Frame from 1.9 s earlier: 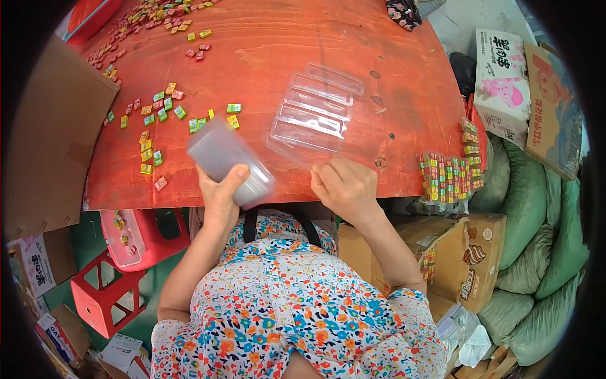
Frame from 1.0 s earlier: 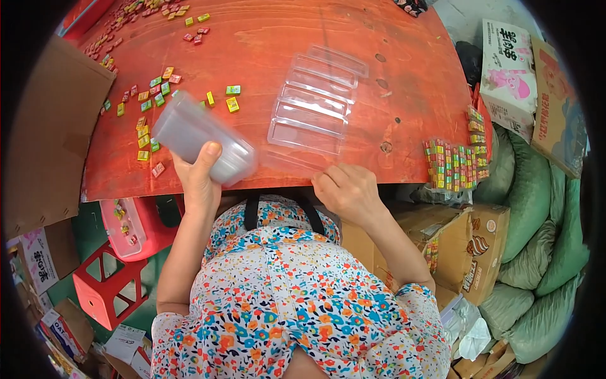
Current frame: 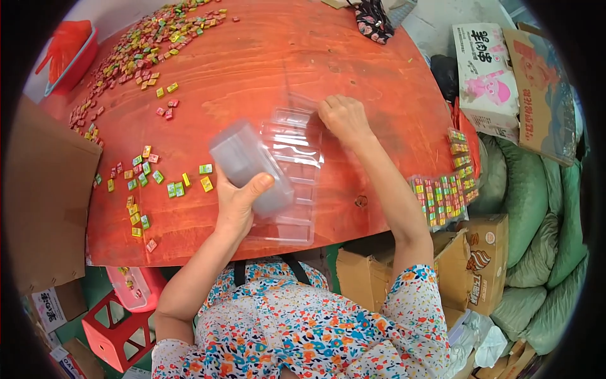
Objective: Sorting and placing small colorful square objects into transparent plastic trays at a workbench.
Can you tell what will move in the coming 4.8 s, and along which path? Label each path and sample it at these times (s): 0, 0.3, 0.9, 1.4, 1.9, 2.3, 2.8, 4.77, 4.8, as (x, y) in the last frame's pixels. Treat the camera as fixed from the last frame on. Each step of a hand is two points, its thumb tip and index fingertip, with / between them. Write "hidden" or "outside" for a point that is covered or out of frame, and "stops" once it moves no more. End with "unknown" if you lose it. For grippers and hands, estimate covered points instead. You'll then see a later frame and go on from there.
stack of clear plastic trays: (251, 169) (253, 151) (257, 132) (264, 133) (266, 128) (256, 124) (254, 128) (267, 121) (269, 121)
clear plastic tray: hidden hidden hidden hidden hidden (307, 71) (321, 77) stops
left hand: (266, 175)/(236, 146) (276, 153)/(241, 129) (280, 132)/(246, 114) (288, 129)/(252, 111) (290, 126)/(256, 108) (276, 121)/(244, 104) (274, 123)/(242, 108) (288, 122)/(256, 102) (289, 123)/(258, 102)
right hand: (320, 108)/(326, 110) (309, 132)/(310, 129) (325, 96)/(331, 102) (298, 140)/(298, 138) (297, 144)/(297, 147) (321, 99)/(323, 103) (324, 96)/(330, 95) (297, 143)/(298, 145) (299, 141)/(300, 145)

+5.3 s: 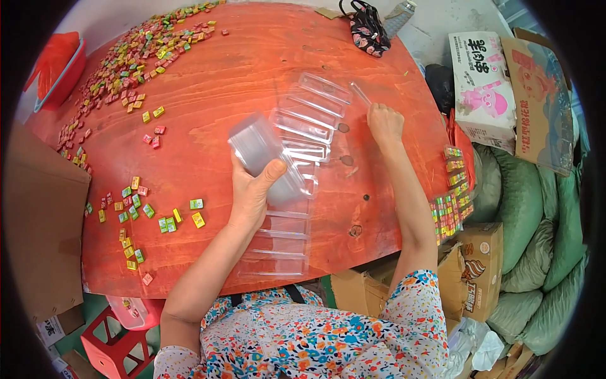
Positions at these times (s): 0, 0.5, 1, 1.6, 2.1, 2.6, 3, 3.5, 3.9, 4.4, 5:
stack of clear plastic trays: (266, 159) (280, 164) (282, 169) (289, 177) (278, 191) (277, 215) (274, 224) (286, 224) (284, 230) stops
clear plastic tray: hidden hidden hidden hidden hidden hidden hidden hidden (343, 170) (344, 188) (344, 188)
left hand: (284, 162)/(252, 135) (304, 168)/(269, 138) (303, 172)/(268, 141) (313, 181)/(279, 147) (301, 195)/(268, 160) (299, 223)/(268, 184) (295, 232)/(264, 192) (306, 236)/(277, 193) (305, 237)/(274, 196) (311, 246)/(283, 202) (305, 245)/(278, 204)
right hand: (369, 106)/(376, 111) (309, 192)/(309, 190) (368, 132)/(376, 138) (321, 196)/(318, 199) (339, 172)/(344, 166) (315, 222)/(314, 225) (348, 166)/(356, 169) (317, 240)/(315, 241) (350, 186)/(358, 186) (319, 246)/(318, 248) (307, 258)/(308, 251)

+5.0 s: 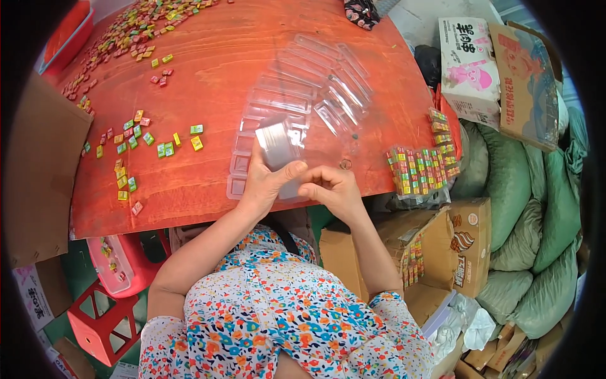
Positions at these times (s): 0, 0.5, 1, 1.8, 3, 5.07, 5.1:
stack of clear plastic trays: (281, 158) (271, 159) (289, 166) (283, 173) (314, 123) (321, 134) (323, 135)
left hand: (303, 162)/(277, 133) (295, 161)/(269, 131) (310, 174)/(285, 140) (306, 182)/(282, 145) (335, 128)/(309, 103) (341, 138)/(319, 115) (342, 139)/(320, 116)
right hand: (303, 183)/(304, 179) (347, 161)/(349, 165) (309, 191)/(308, 188) (309, 206)/(317, 194) (362, 108)/(362, 110) (366, 135)/(369, 136) (359, 143)/(359, 144)

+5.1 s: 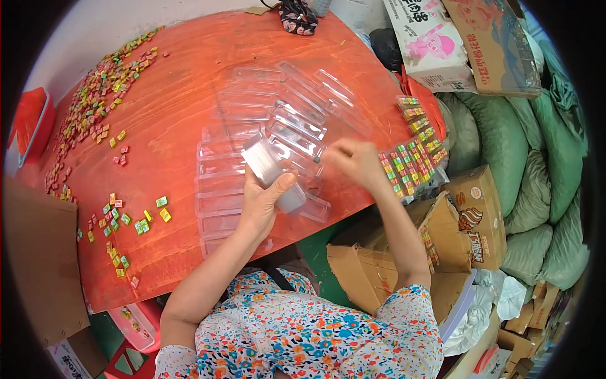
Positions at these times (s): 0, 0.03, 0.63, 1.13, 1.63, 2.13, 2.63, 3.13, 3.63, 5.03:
stack of clear plastic trays: (274, 174) (276, 175) (282, 182) (281, 185) (271, 185) (249, 198) (201, 254) (82, 306) hidden hidden
large brown cardboard box: (42, 258) (42, 258) (42, 258) (42, 258) (42, 258) (42, 258) (42, 258) (42, 258) (42, 258) (29, 217)
left hand: (292, 175)/(270, 152) (294, 175)/(271, 153) (302, 184)/(279, 157) (298, 184)/(278, 161) (288, 181)/(270, 162) (260, 195)/(246, 173) (192, 268)/(178, 217) (86, 314)/(73, 296) unknown
right hand: (327, 155)/(331, 154) (319, 168)/(322, 167) (360, 138)/(367, 143) (356, 138)/(365, 139) (352, 136)/(359, 136) (309, 175)/(309, 163) (220, 274)/(212, 252) (178, 279)/(167, 261) (181, 271)/(171, 262) (178, 262)/(170, 255)

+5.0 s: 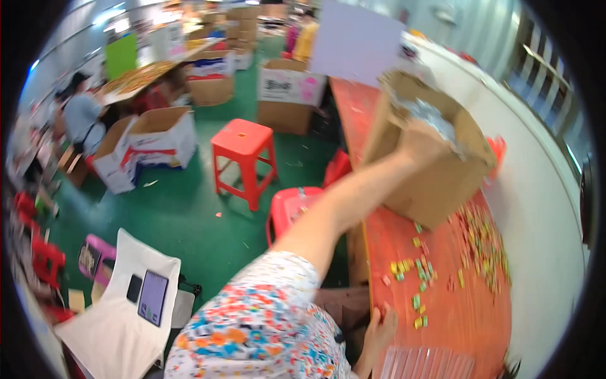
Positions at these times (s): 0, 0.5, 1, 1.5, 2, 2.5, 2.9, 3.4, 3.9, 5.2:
large brown cardboard box: (426, 152) (372, 138) stops
bunch of small colorful squares: (478, 237) (478, 237) (478, 237) (470, 226) (450, 263) (419, 283) (418, 271) (423, 269) stops
left hand: (437, 133)/(429, 131) (428, 239)/(444, 220) (456, 243)/(462, 220) (477, 240)/(478, 220) (456, 268)/(459, 259) (427, 288)/(444, 269) (415, 273)/(429, 253) (375, 296)/(398, 267) (378, 301)/(397, 267) (372, 309)/(375, 296)
right hand: (374, 308)/(381, 303) (386, 311)/(399, 300) (471, 295)/(482, 298) (468, 297)/(482, 297) (471, 290)/(481, 291) (435, 283)/(445, 274) unknown

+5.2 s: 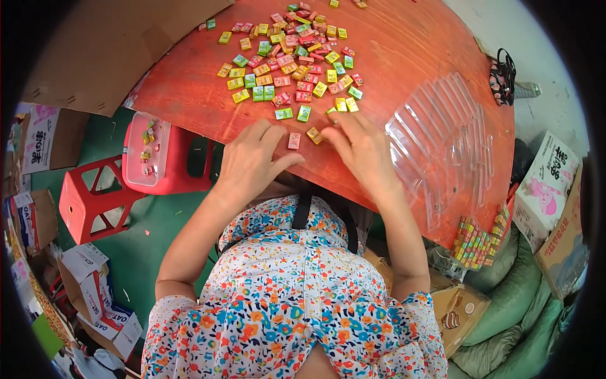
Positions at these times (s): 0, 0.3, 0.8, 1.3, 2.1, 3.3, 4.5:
small green square: (304, 114) (304, 114) (304, 114) (304, 114) (328, 139) (325, 136) (314, 143)
small green square: (283, 114) (283, 114) (283, 114) (283, 114) (274, 134) (280, 141) (278, 148)
left hand: (292, 156)/(277, 142) (294, 154)/(288, 139) (288, 154)/(281, 140) (295, 159)/(290, 137) (269, 142)/(274, 127) (276, 104)/(285, 85) (285, 157)/(282, 135)
right hand: (324, 130)/(327, 116) (308, 97)/(303, 86) (311, 98)/(306, 88) (315, 148)/(311, 123) (332, 142)/(323, 122) (341, 140)/(343, 123) (312, 152)/(314, 132)

